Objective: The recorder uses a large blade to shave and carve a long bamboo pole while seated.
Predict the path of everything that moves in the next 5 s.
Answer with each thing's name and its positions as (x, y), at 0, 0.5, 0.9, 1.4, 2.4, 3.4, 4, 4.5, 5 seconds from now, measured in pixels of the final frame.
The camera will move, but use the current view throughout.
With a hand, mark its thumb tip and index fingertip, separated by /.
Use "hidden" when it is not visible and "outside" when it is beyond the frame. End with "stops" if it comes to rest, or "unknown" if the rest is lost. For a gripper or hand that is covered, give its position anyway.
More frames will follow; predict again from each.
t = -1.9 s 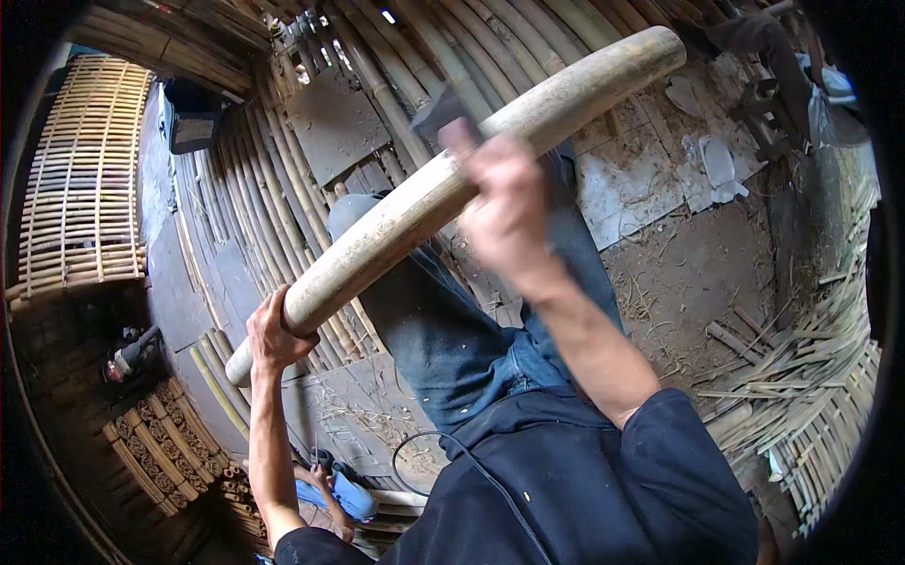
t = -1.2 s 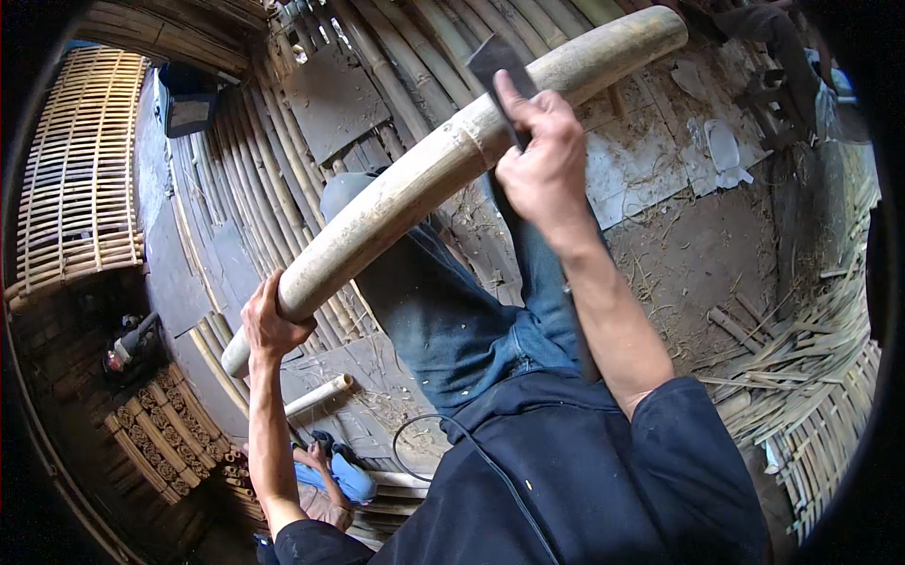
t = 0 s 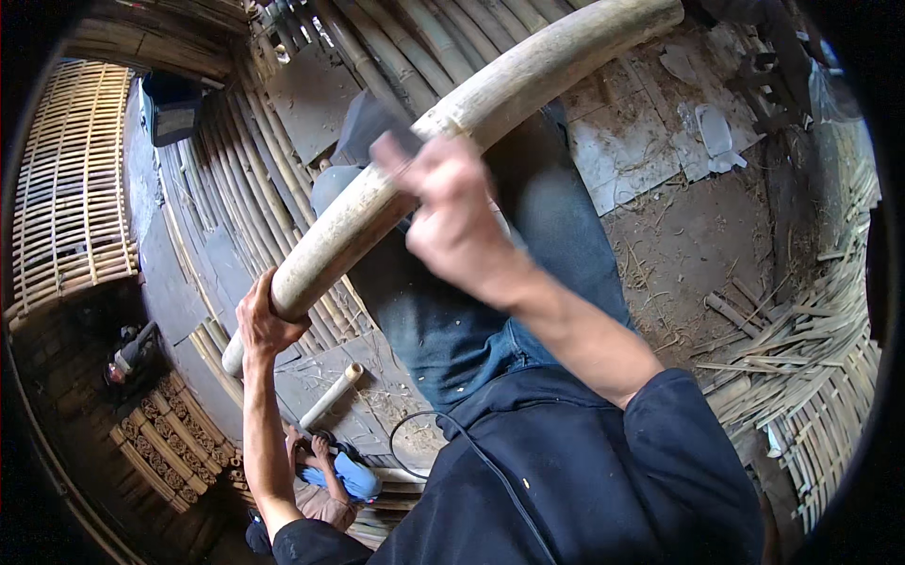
large dark machete blade: (392, 150) (385, 146) (408, 126) (475, 92) (439, 169) (458, 233) (471, 200) (408, 207) (370, 205)
scraped tan bamboo pole: (417, 153) (405, 157) (401, 171) (418, 156) (435, 102) (385, 180) (390, 207) (378, 216) (376, 210)
left hand: (300, 313)/(278, 269) (297, 320)/(272, 279) (298, 318)/(272, 277) (301, 316)/(277, 268) (304, 288)/(265, 262) (245, 409)/(194, 369) (282, 399)/(239, 353) (284, 396)/(247, 361) (295, 394)/(256, 358)
right hand: (441, 182)/(383, 127) (424, 167)/(390, 140) (441, 171)/(391, 120) (481, 145)/(440, 84) (475, 231)/(455, 169) (530, 342)/(549, 282) (522, 321)/(516, 239) (467, 281)/(439, 208) (440, 284)/(384, 231)

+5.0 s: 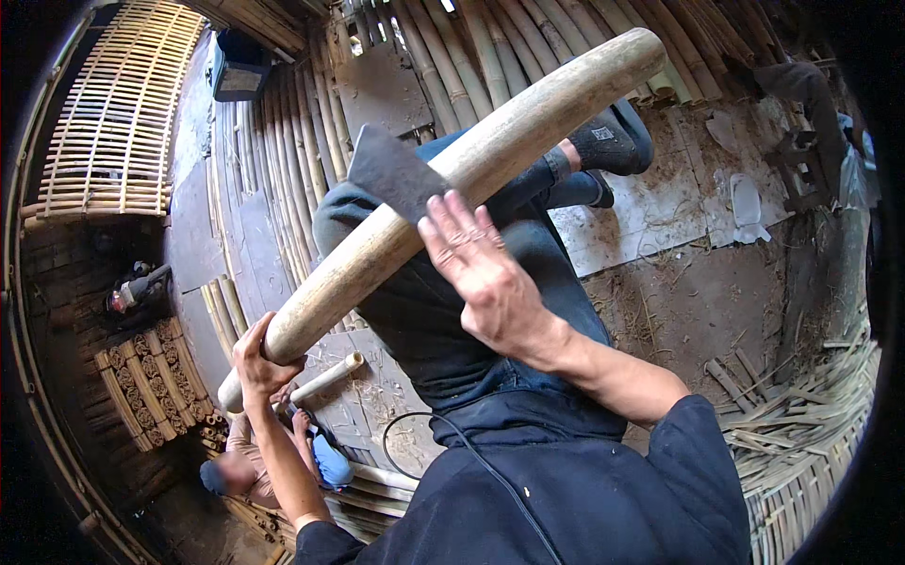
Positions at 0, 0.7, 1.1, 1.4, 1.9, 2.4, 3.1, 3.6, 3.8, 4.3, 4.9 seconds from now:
large dark machete blade: (421, 195) (399, 188) (494, 136) (426, 160) (518, 133) (415, 179) (522, 123) (506, 124) (504, 152) (431, 218) (444, 211)
scraped tan bamboo pole: (419, 209) (404, 220) (419, 222) (415, 225) (418, 212) (405, 200) (407, 209) (424, 207) (437, 252) (421, 219) (425, 242)
left hand: (300, 357)/(272, 314) (301, 359)/(276, 316) (295, 354)/(270, 311) (292, 357)/(272, 314) (291, 362)/(273, 315) (279, 351)/(267, 305) (275, 358)/(265, 311) (273, 345)/(260, 294) (287, 353)/(267, 307) (285, 348)/(254, 323) (297, 355)/(266, 295)
right hand: (465, 278)/(429, 220) (429, 251)/(404, 211) (501, 206)/(475, 157) (472, 234)/(429, 189) (506, 211)/(477, 156) (429, 243)/(392, 212) (507, 196)/(483, 158) (501, 196)/(481, 146) (525, 238)/(495, 173) (448, 284)/(427, 237) (466, 277)/(442, 225)

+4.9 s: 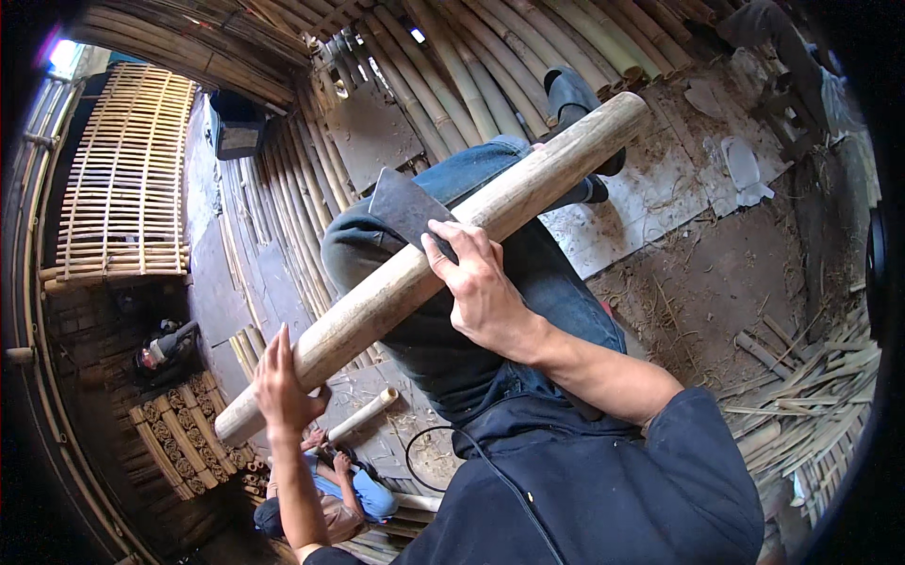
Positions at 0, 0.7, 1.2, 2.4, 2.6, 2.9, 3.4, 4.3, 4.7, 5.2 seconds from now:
large dark machete blade: (428, 226) (425, 207) (476, 176) (472, 174) (606, 225) (664, 252) (627, 228) (623, 193) (615, 199) (575, 184)
scraped tan bamboo pole: (424, 261) (423, 263) (425, 260) (391, 281) (398, 273) (325, 217) (446, 85) hidden hidden hidden
pale greenish bamboo pole: hidden hidden hidden hidden hidden hidden hidden (427, 95) (429, 102) (401, 89)
left hand: (317, 381)/(281, 326) (325, 382)/(301, 333) (322, 381)/(301, 332) (294, 432)/(270, 400) (306, 438)/(284, 406) (336, 445)/(324, 408) (464, 97)/(453, 108) (478, 163)/(451, 171) (471, 167)/(457, 173) (446, 155)/(445, 158)
right hand: (458, 285)/(428, 240) (469, 267)/(429, 230) (488, 238)/(460, 200) (497, 233)/(469, 194) (599, 174)/(608, 129) (668, 229)/(656, 177) (641, 283)/(620, 204) (642, 234)/(608, 231) (650, 222)/(608, 235) (607, 237)/(582, 182)

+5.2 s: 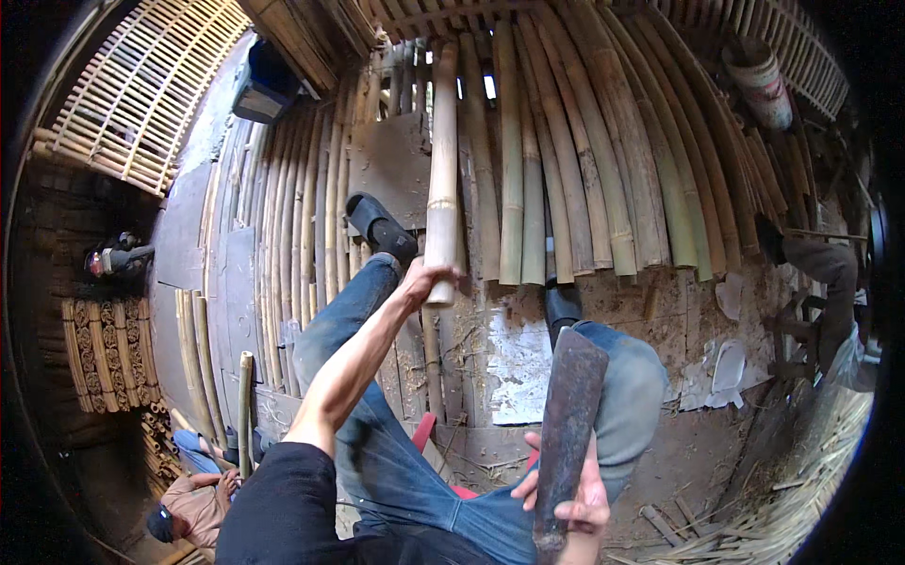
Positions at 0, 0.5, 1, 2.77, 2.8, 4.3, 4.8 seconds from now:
large dark machete blade: (567, 431) (534, 477) (468, 484) (376, 448) (365, 447) (433, 396) (434, 400)
pale greenish bamboo pole: (444, 162) (358, 251) (514, 398) (520, 356) (519, 355) (511, 327) (512, 330)
left hand: (456, 268)/(453, 265) (308, 443)/(311, 397) (334, 466)/(351, 426) (371, 435)/(351, 405) (369, 435)/(349, 405) (350, 433)/(340, 400) (350, 434)/(341, 397)
right hand: (561, 513)/(575, 418) (527, 510)/(552, 448) (459, 496)/(493, 446) (392, 460)/(370, 428) (393, 460)/(373, 425) (428, 432)/(428, 379) (421, 420)/(448, 376)

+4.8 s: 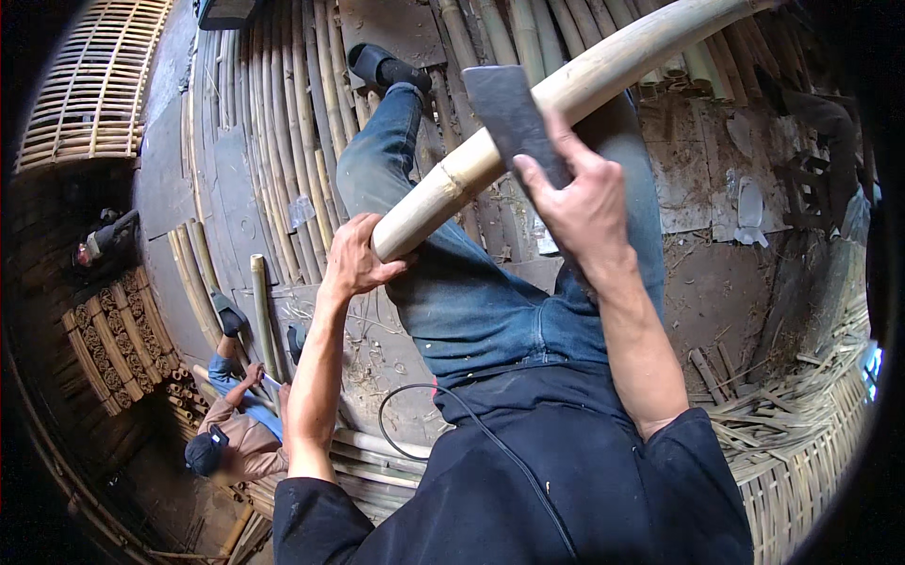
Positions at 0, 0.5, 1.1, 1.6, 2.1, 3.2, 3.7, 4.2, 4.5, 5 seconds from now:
large dark machete blade: (523, 134) (494, 147) (421, 234) (431, 210) (470, 178) (428, 212) (471, 156) (515, 127) (430, 201) (480, 150)
pale greenish bamboo pole: (566, 96) (560, 99) (551, 110) (555, 99) (545, 67) (576, 111) (565, 104) (558, 91) stops
left hand: (401, 264)/(383, 222) (402, 261)/(386, 223) (395, 263)/(385, 224) (393, 252)/(376, 208) (394, 239)/(368, 208) (409, 249)/(392, 209) (404, 252)/(391, 217) (390, 247)/(383, 207) (385, 247)/(383, 210) (381, 244)/(377, 213)
right hand: (510, 166)/(535, 102) (497, 180)/(514, 158) (441, 237)/(463, 226) (442, 232)/(467, 216) (484, 200)/(508, 191) (451, 224)/(469, 212) (481, 190)/(506, 179) (501, 165)/(527, 160) (451, 212)/(474, 201) (483, 181)/(507, 172)

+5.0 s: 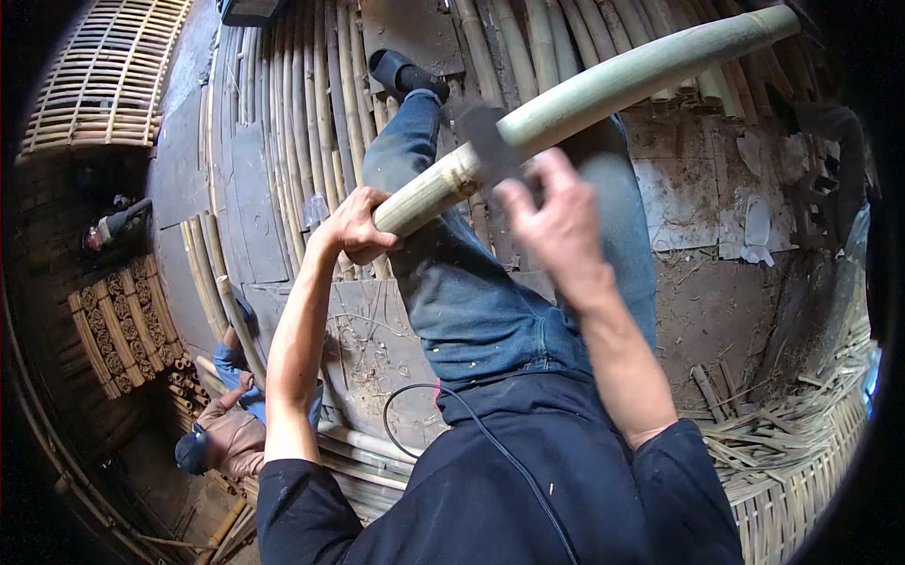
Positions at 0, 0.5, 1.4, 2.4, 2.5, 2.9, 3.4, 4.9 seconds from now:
large dark machete blade: (498, 158) (538, 141) (534, 142) (439, 214) (504, 150) (497, 151) (488, 157) (501, 147)
pale greenish bamboo pole: (577, 102) (580, 101) (575, 96) (580, 117) (575, 111) (573, 118) (579, 111) (564, 114)
left hand: (395, 243)/(393, 213) (396, 246)/(384, 196) (408, 235)/(382, 196) (412, 242)/(390, 202) (410, 241)/(389, 203) (398, 241)/(392, 198) (394, 246)/(391, 205) (405, 261)/(384, 230)
right hand: (500, 189)/(523, 182) (525, 174)/(550, 174) (528, 180)/(552, 177) (458, 225)/(481, 215) (500, 186)/(528, 184) (500, 187)/(525, 186) (496, 195)/(520, 190) (504, 200)/(510, 134)

